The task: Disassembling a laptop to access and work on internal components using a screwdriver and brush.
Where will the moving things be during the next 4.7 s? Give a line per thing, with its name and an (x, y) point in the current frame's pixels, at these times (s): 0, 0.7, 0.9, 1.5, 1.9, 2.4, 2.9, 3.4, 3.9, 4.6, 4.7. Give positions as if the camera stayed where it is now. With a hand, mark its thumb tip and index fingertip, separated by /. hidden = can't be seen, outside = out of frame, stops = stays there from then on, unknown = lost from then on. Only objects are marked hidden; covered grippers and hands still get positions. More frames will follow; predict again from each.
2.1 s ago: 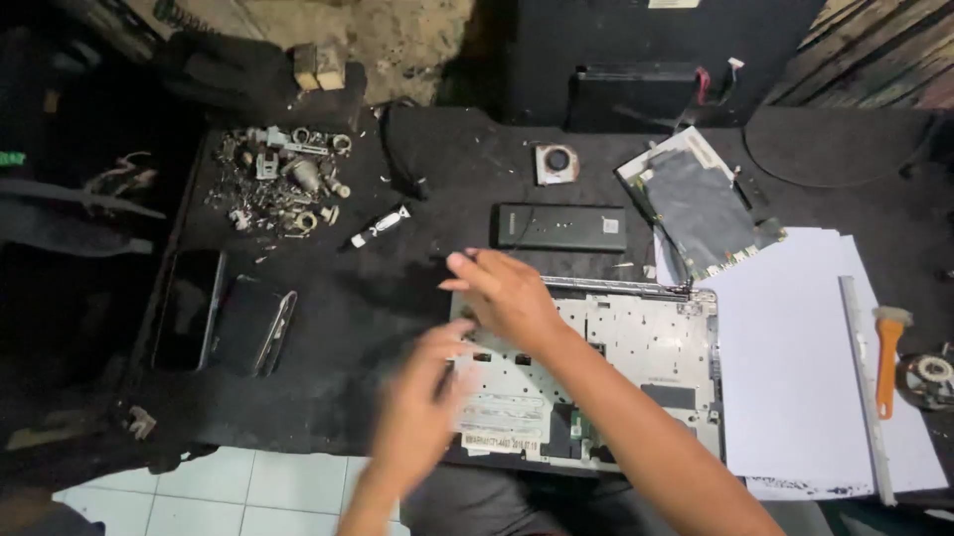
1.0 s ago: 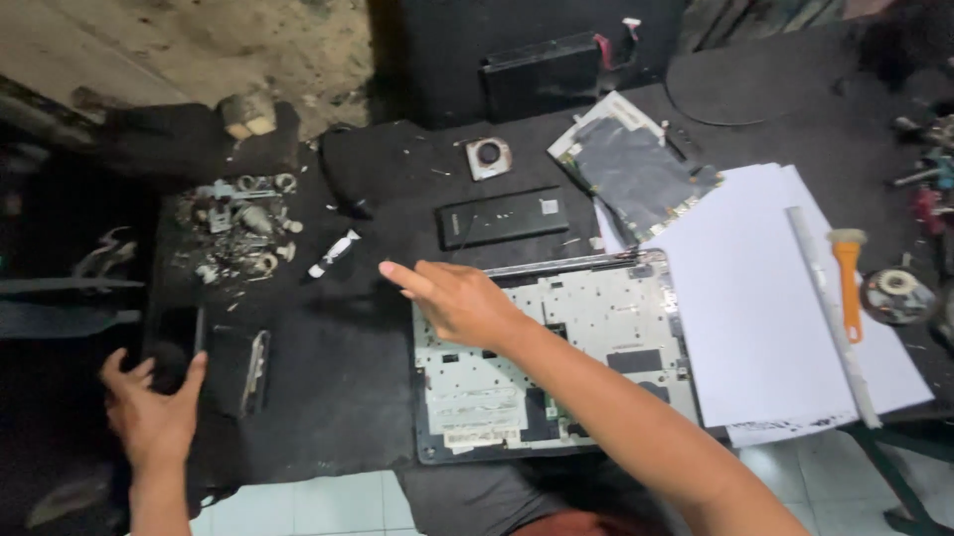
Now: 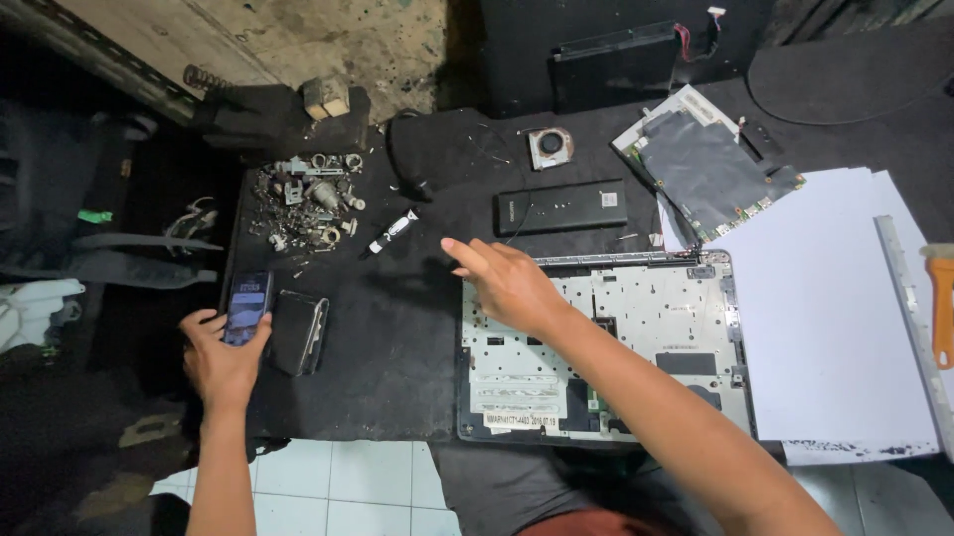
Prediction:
black precision screwdriver: hidden (610, 202) (736, 289) (711, 351) (786, 328) (811, 290) stops
green motherboard with black backing: (710, 177) (710, 177) (710, 177) (710, 177) (710, 177) (710, 177) (717, 179) (732, 168) (673, 328) stops
left hand: (267, 322)/(211, 315) (275, 313)/(267, 315) (486, 319)/(475, 277) (505, 310)/(492, 271) (551, 350)/(538, 298) (588, 366)/(572, 306) (592, 363)/(576, 305) (592, 361)/(577, 305) (586, 363)/(580, 313) (626, 374)/(601, 324) (631, 371)/(604, 310)
right hand: (466, 268)/(439, 235) (568, 225)/(681, 168) (689, 276)/(694, 265) (685, 351)/(686, 344) (752, 346)/(748, 318) (821, 332)/(783, 293) (742, 215)/(793, 166) (775, 192)/(800, 166) (730, 357)/(733, 356) (740, 364)/(766, 354) (740, 360)/(766, 350)

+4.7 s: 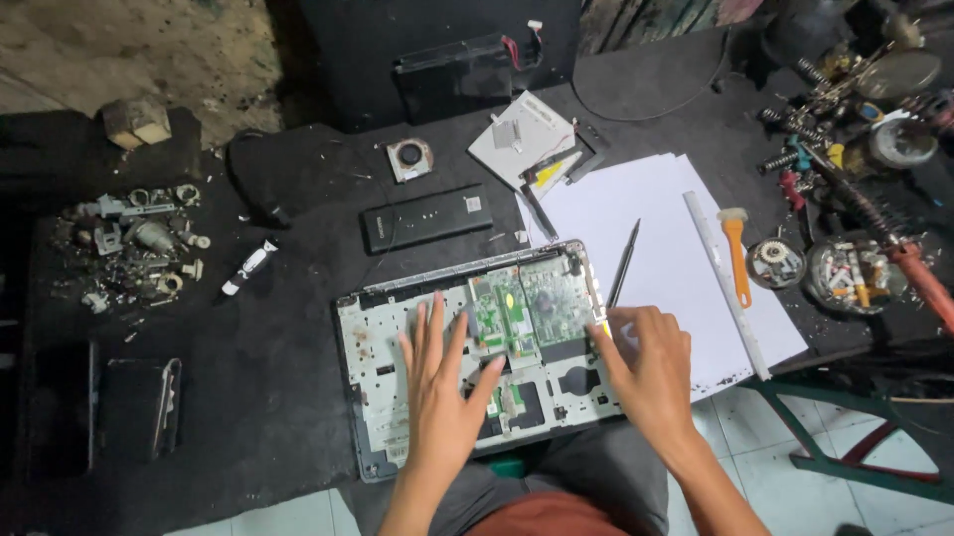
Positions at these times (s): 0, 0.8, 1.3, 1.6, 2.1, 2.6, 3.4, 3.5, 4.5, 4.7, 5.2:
green motherboard with black backing: (531, 310) (534, 306) (537, 305) (532, 303) (550, 307) (554, 303) (549, 306) stops
left hand: (503, 365)/(468, 312) (504, 360)/(469, 318) (504, 359)/(462, 311) (504, 358)/(468, 312) (547, 293)/(547, 269) (548, 274)/(552, 248) stops
right hand: (590, 333)/(609, 319) (591, 327)/(608, 313) (596, 268)/(595, 249) (575, 266)/(578, 259) (575, 265)/(570, 259) (578, 272)/(564, 255) (587, 294)/(566, 264) (588, 294)/(566, 265) (584, 281)/(564, 250) (585, 282)/(563, 252) (584, 289)/(561, 256)

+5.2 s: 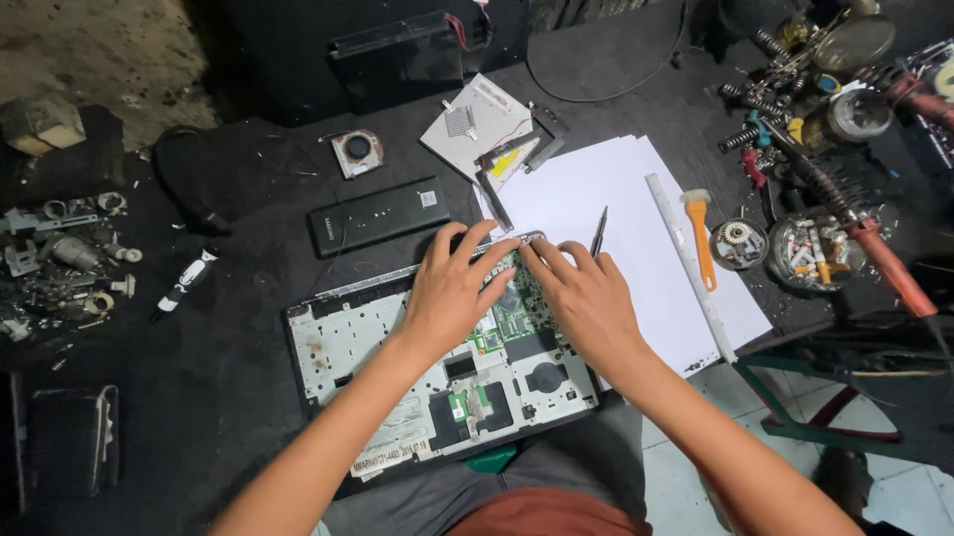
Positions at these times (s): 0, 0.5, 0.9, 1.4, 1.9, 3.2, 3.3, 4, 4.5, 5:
left hand: (514, 269)/(514, 242) (512, 270)/(514, 242) (512, 271)/(515, 242) (513, 272)/(513, 244) (511, 273)/(515, 244) (511, 274)/(515, 246) (511, 273)/(515, 246) (510, 271)/(511, 242) (435, 228)/(449, 217) (422, 370)/(425, 358)
right hand: (551, 280)/(524, 248) (551, 286)/(523, 248) (551, 287)/(521, 253) (559, 275)/(527, 247) (580, 284)/(526, 253) (581, 277)/(528, 256) (584, 276)/(527, 254) (583, 278)/(525, 253) (615, 294)/(599, 265) (630, 294)/(579, 257)

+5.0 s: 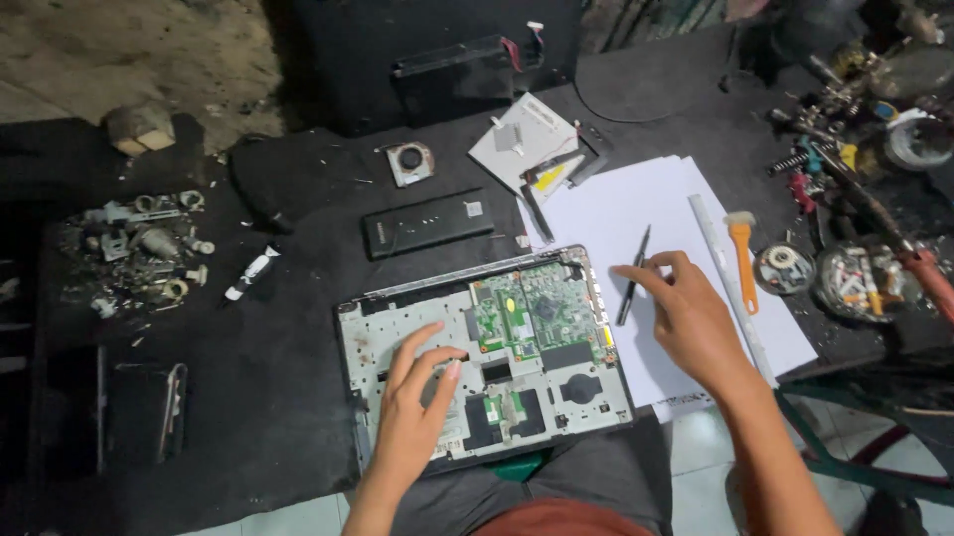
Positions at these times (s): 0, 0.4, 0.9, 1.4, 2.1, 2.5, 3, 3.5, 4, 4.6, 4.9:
black precision screwdriver: (634, 275) (634, 275) (634, 275) (634, 275) (606, 283) (627, 314) (729, 433) (725, 486) (690, 491) (681, 425) (674, 258)
left hand: (458, 372)/(462, 361) (433, 355)/(436, 341) (394, 223)/(392, 221) (411, 229)/(410, 225) (435, 394)/(455, 386) (485, 425)/(508, 421) (548, 412)/(571, 401) (572, 431)/(589, 438) (574, 416)/(589, 414) (563, 391)/(585, 390) (505, 361)/(489, 320)
right hand: (669, 313)/(618, 273) (651, 299)/(614, 271) (643, 295)/(615, 271) (641, 292)/(608, 280) (645, 295)/(597, 281) (667, 311)/(635, 297) (736, 443)/(847, 431) (829, 504)/(673, 460) (649, 518)/(669, 450) (641, 410)/(752, 462) (645, 269)/(735, 239)

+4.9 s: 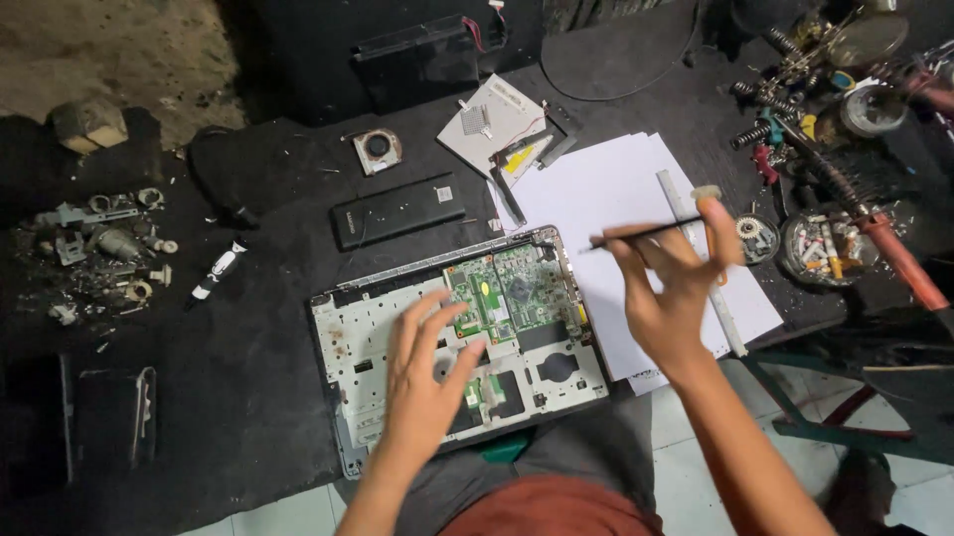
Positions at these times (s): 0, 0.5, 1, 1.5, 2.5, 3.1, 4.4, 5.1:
black precision screwdriver: (644, 232) (550, 222) (450, 249) (429, 266) (436, 265) (437, 262) (428, 274) (570, 189)
left hand: (483, 346)/(464, 306) (470, 347)/(425, 291) (473, 346)/(451, 297) stops
right hand: (616, 245)/(701, 208) (527, 252)/(582, 189) (451, 265)/(462, 210) (430, 276)/(418, 233) (438, 273)/(423, 231) (436, 277)/(426, 227) (446, 272)/(407, 234) (534, 215)/(627, 155)

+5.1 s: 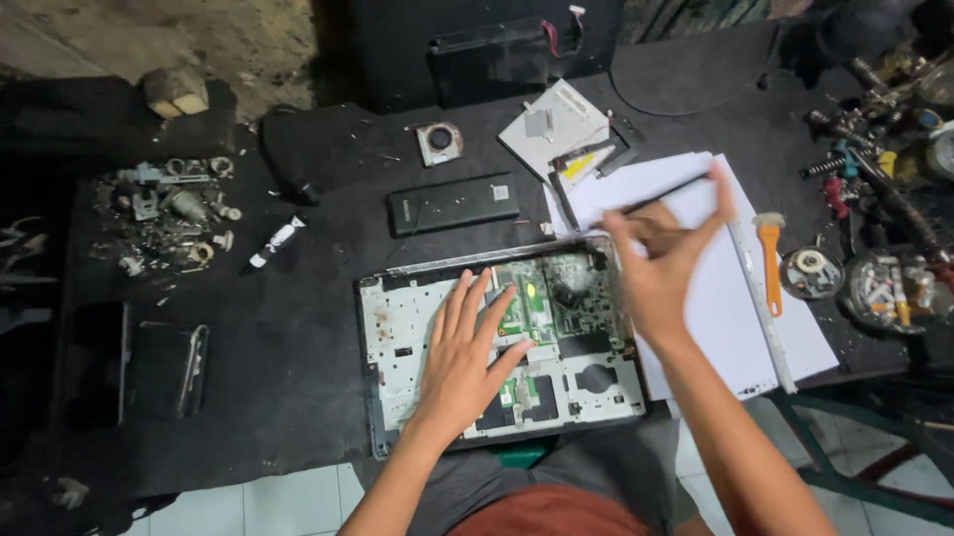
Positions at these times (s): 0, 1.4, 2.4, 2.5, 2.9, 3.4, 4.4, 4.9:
black precision screwdriver: (653, 199) (695, 223) (687, 229) (687, 230) (698, 233) (735, 313) (699, 424) (681, 435)
left hand: (531, 342)/(512, 288) (417, 217)/(423, 201) (424, 202)/(418, 197) (422, 196)/(419, 187) (498, 342)/(519, 323) (555, 388)/(569, 381) (572, 381)/(594, 380) (569, 382)/(589, 374)
right hand: (610, 221)/(722, 171) (677, 233)/(746, 184) (670, 234)/(740, 186) (673, 236)/(741, 186) (676, 237)/(755, 192) (694, 307)/(880, 276) (626, 409)/(652, 391) (610, 406)/(641, 394)

